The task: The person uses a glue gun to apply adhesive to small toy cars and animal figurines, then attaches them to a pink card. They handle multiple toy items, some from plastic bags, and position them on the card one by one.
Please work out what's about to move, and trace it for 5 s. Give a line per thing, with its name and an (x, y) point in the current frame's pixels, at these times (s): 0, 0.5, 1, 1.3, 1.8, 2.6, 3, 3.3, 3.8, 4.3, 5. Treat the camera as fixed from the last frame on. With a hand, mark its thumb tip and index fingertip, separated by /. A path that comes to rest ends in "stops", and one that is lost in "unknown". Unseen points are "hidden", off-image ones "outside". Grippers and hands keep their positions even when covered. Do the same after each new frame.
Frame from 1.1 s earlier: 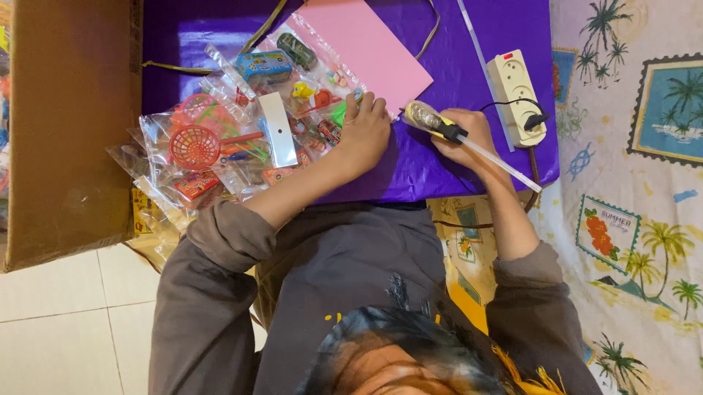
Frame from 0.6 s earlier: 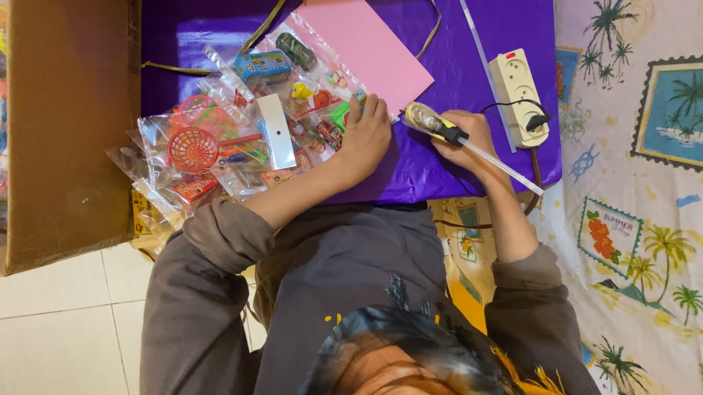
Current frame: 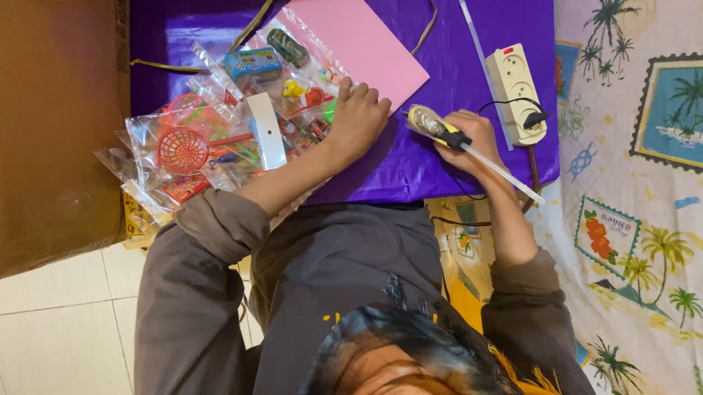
yellow and black hot glue gun: (435, 126) (418, 127) (416, 123) (415, 123) (417, 127) (445, 123) (446, 122) (442, 119) stops
left hand: (387, 111)/(380, 110) (384, 111)/(376, 108) (384, 111)/(377, 109) (383, 112)/(377, 111) (382, 117)/(379, 115) (389, 136)/(388, 128) (387, 129)/(386, 125) (390, 134)/(388, 130) (387, 132)/(387, 126) (385, 136)/(385, 127) (384, 152)/(389, 133)
right hand: (432, 138)/(445, 140) (419, 140)/(434, 138) (419, 136)/(433, 136) (420, 135)/(435, 137) (426, 142)/(439, 140) (441, 133)/(458, 141) (439, 128)/(455, 138) (435, 124)/(451, 136) stops

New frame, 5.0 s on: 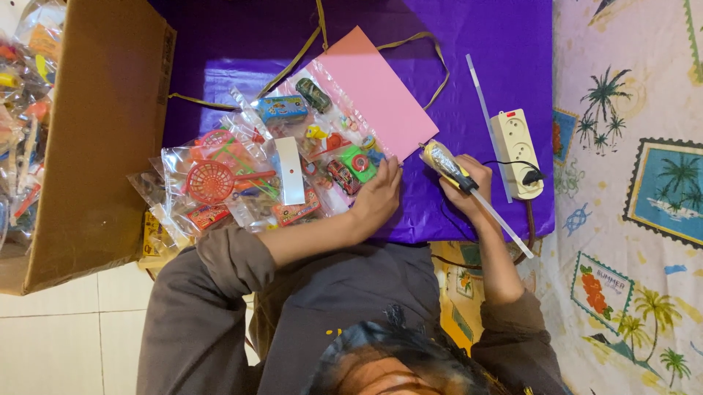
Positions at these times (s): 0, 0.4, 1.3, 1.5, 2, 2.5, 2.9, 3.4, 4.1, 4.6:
yellow and black hot glue gun: (447, 166) (438, 165) (402, 165) (405, 163) (402, 150) (410, 158) (435, 145) (433, 142) (415, 142) (406, 149)
left hand: (393, 191)/(398, 173) (393, 204)/(398, 181) (359, 210)/(359, 185) (355, 213)/(354, 186) (334, 216)/(329, 190) (343, 186)/(344, 170) (397, 174)/(396, 162) (399, 168)/(398, 158) (381, 216)/(377, 196) (294, 192)/(289, 171)
right hand: (441, 171)/(449, 178) (433, 173)/(442, 177) (400, 176)/(401, 169) (405, 176)/(406, 173) (400, 159)/(404, 150) (404, 163)/(408, 155) (429, 159)/(436, 152) (437, 163)/(439, 144) (437, 166)/(430, 134) (399, 177)/(392, 144)

